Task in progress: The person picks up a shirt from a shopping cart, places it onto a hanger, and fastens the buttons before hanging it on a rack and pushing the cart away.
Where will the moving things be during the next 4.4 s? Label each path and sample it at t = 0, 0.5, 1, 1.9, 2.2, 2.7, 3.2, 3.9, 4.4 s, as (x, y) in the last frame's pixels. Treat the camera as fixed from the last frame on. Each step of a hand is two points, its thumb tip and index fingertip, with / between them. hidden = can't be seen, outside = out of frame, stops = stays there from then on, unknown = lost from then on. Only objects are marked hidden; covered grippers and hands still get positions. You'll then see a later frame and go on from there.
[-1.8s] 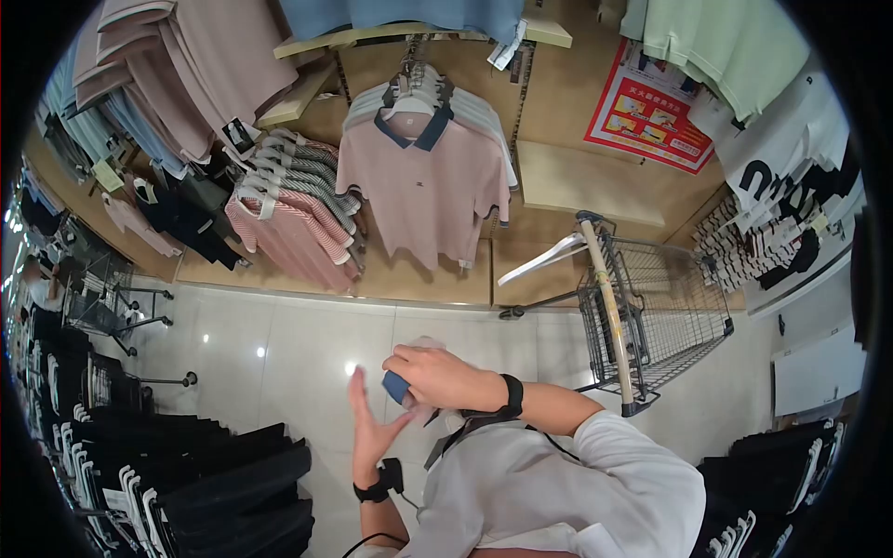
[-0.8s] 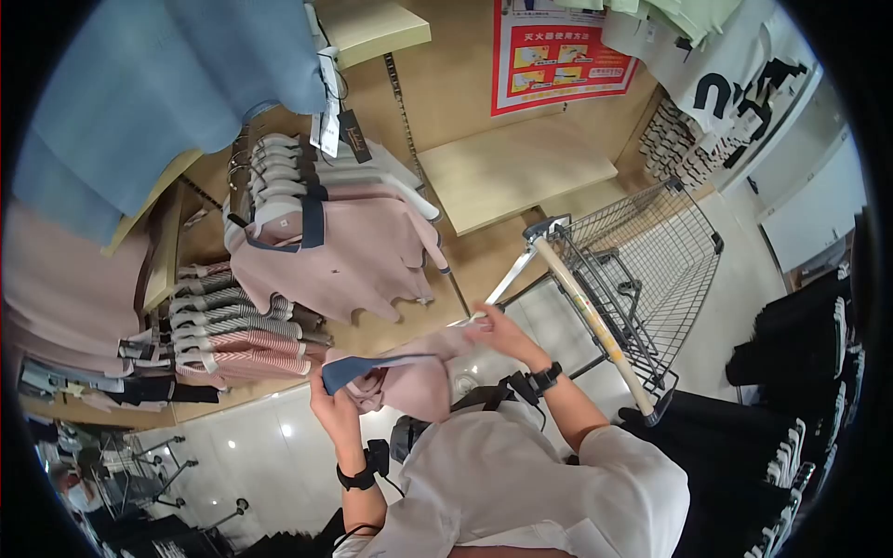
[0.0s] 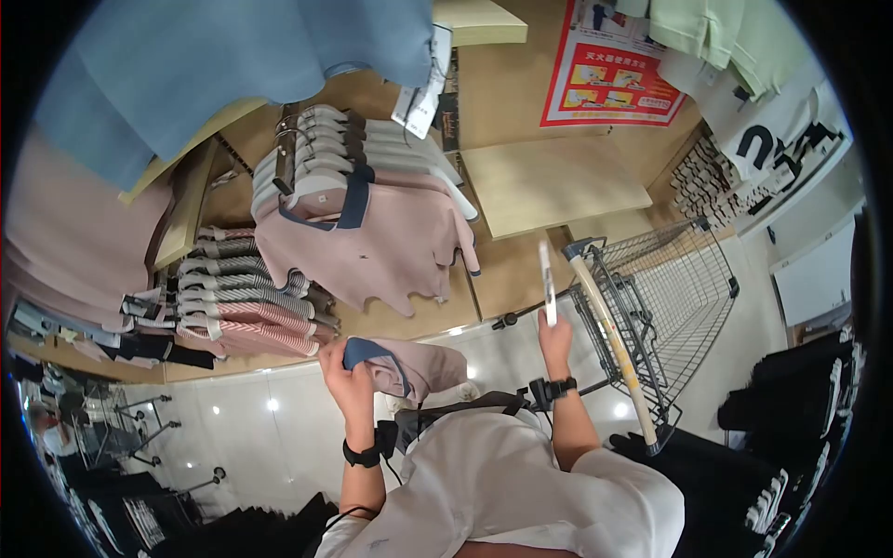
pink polo shirt with blue collar: (407, 368) (392, 372) (380, 343) (427, 396) (412, 389) (430, 375) (410, 394) (376, 392) (325, 316)
white plastic hanger: (548, 283) (470, 370) (473, 355) (463, 333) (391, 339) (399, 355) (381, 366) (356, 350) (325, 215)
left hand: (353, 358)/(349, 342) (345, 343)/(338, 327) (445, 377)/(423, 344) (412, 385)/(384, 375) (324, 399)/(294, 378) (328, 410)/(315, 388) (316, 402)/(307, 387) (306, 380)/(297, 357) (279, 245)/(267, 227)
right hand: (541, 310)/(547, 319) (541, 386)/(539, 372) (465, 372)/(464, 359) (444, 352)/(444, 336) (497, 317)/(491, 305) (520, 283)/(511, 267) (517, 298)/(505, 286) (437, 356)/(426, 311) (386, 236)/(401, 201)

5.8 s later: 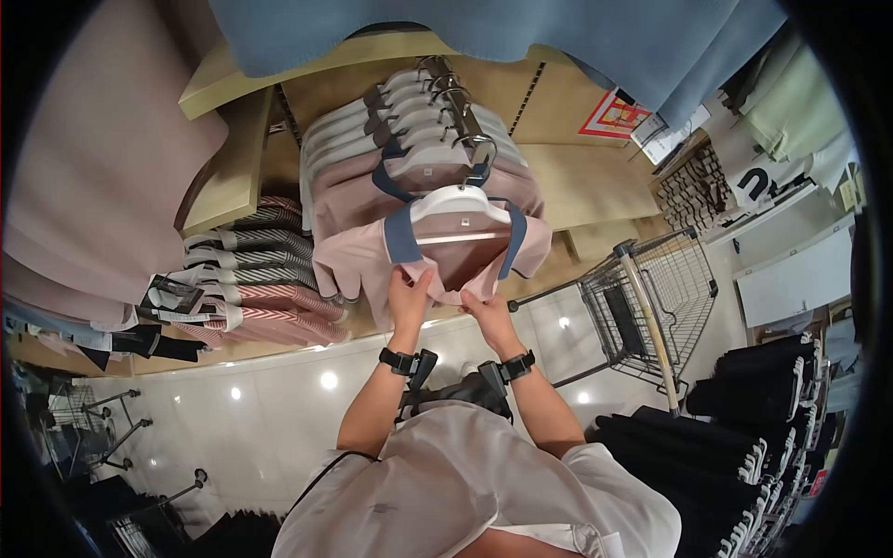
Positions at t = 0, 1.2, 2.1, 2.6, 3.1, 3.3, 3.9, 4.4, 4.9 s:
pink polo shirt with blue collar: (419, 268) (414, 281) (420, 269) (430, 266) (433, 266) (434, 269) (438, 276) (436, 272) (437, 264)
left hand: (430, 271)/(415, 262) (446, 310)/(446, 304) (444, 282)/(425, 282) (456, 270)/(451, 272) (466, 284)/(460, 281) (472, 288)/(465, 282) (477, 297)/(475, 289) (467, 297)/(465, 289) (463, 262)/(437, 261)
right hand: (464, 293)/(461, 294) (460, 303)/(453, 311) (476, 303)/(469, 311) (466, 303)/(465, 306) (486, 292)/(488, 301) (485, 291)/(487, 296) (483, 292)/(484, 290) (477, 288)/(478, 286) (503, 280)/(501, 276)

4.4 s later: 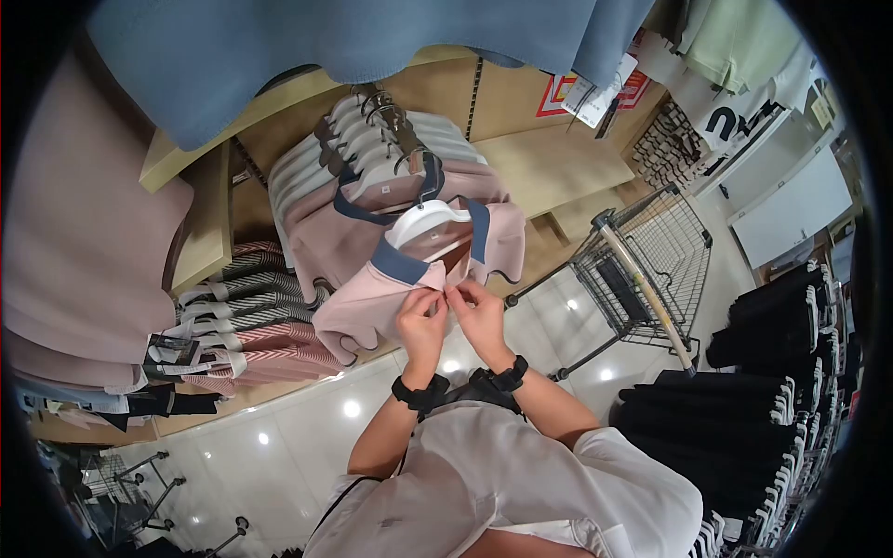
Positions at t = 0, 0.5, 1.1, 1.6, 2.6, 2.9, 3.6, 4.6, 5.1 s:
pink polo shirt with blue collar: (410, 283) (410, 275) (430, 281) (431, 273) (431, 276) (429, 276) (412, 270) stops
metal shopping cart: (645, 268) (645, 268) (645, 268) (645, 268) (645, 268) (645, 268) (659, 265) stops
left hand: (444, 301)/(441, 294) (432, 269)/(409, 273) (425, 269)/(418, 261) (432, 266)/(429, 264) (427, 278)/(424, 274) (422, 283)/(419, 274) (467, 317)/(450, 300) (481, 183)/(427, 146) (455, 139)/(405, 120)
right hand: (451, 291)/(453, 288) (475, 277)/(474, 275) (474, 273)/(475, 270) (446, 276)/(448, 267) (507, 291)/(507, 282) (611, 308)/(611, 302) (668, 293)/(661, 313) stops

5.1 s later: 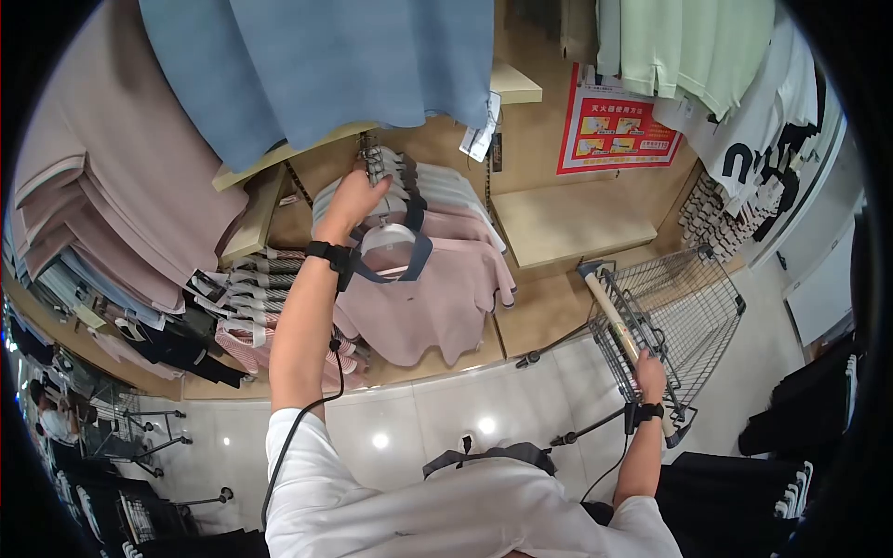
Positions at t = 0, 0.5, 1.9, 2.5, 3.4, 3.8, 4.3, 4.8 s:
left hand: (393, 180)/(370, 168) (400, 166)/(370, 142) (354, 295)/(350, 293) (416, 498)/(412, 495) (403, 485)/(403, 483) (397, 473)/(399, 474) (397, 491)/(404, 480) (400, 474)/(403, 476)

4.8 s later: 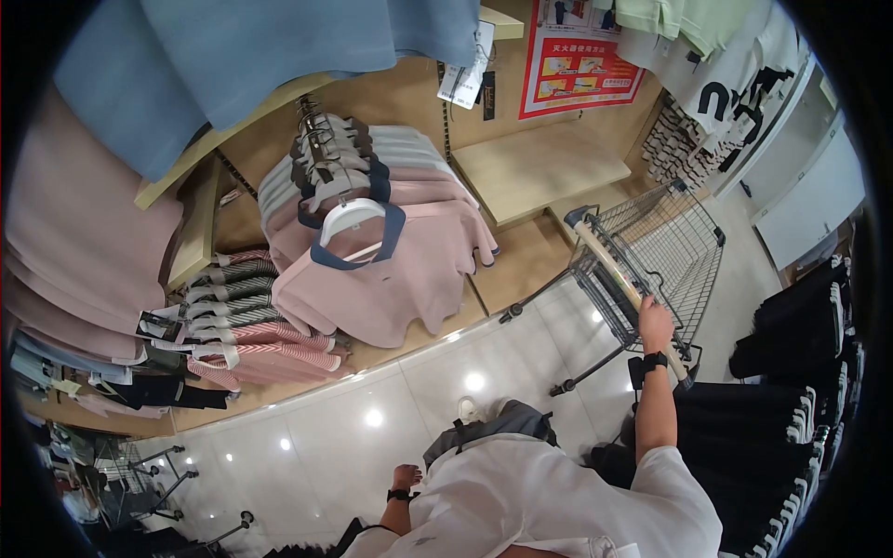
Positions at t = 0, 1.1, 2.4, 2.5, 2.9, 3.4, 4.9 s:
metal shopping cart: (647, 265) (648, 266) (645, 272) (645, 270) (654, 270) (677, 267) (689, 277)
left hand: (415, 465)/(419, 466) (416, 475)/(419, 472) (415, 468)/(418, 469) (416, 466)/(419, 468) (421, 463)/(422, 464) (428, 456)/(430, 458) (513, 471)/(512, 472)
right hand: (651, 295)/(651, 316) (649, 296)/(650, 316) (643, 305)/(641, 325) (644, 305)/(642, 325) (642, 305)/(640, 324) (648, 305)/(641, 326) (640, 310)/(645, 315)

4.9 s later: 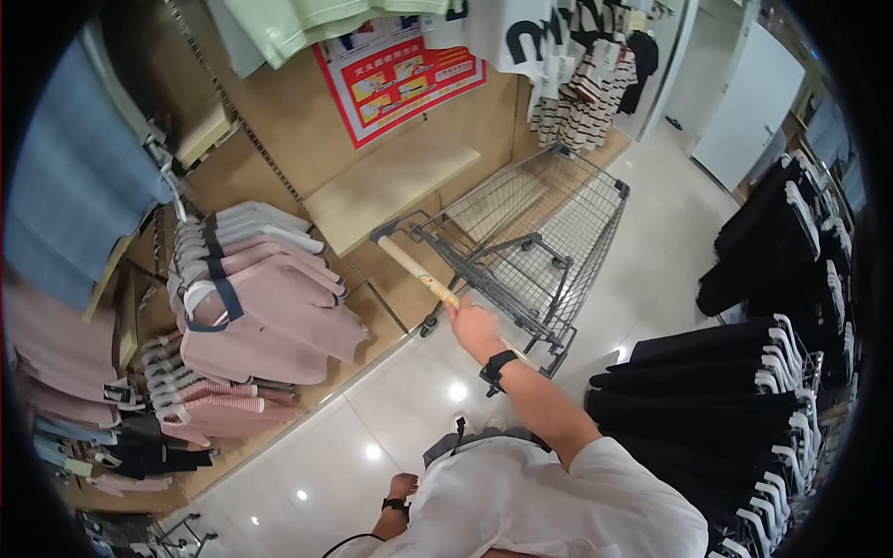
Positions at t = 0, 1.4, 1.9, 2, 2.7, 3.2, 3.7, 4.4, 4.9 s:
metal shopping cart: (513, 251) (529, 241) (561, 224) (559, 223) (559, 218) (555, 218) (546, 224) (557, 217) (597, 191)
left hand: (416, 477)/(418, 478) (445, 333)/(445, 332) (502, 338)/(467, 316) (503, 339)/(464, 318) (527, 324)/(483, 312) (530, 312)/(490, 298) (537, 307)/(493, 296) (537, 308)/(496, 298) (618, 234)/(602, 219)
right hand: (448, 306)/(466, 308) (461, 332)/(469, 290) (591, 287)/(590, 271) (591, 300)/(589, 281) (601, 295)/(592, 269) (595, 294)/(594, 270) (593, 286)/(592, 272) (588, 285)/(589, 281) (625, 243)/(622, 238)

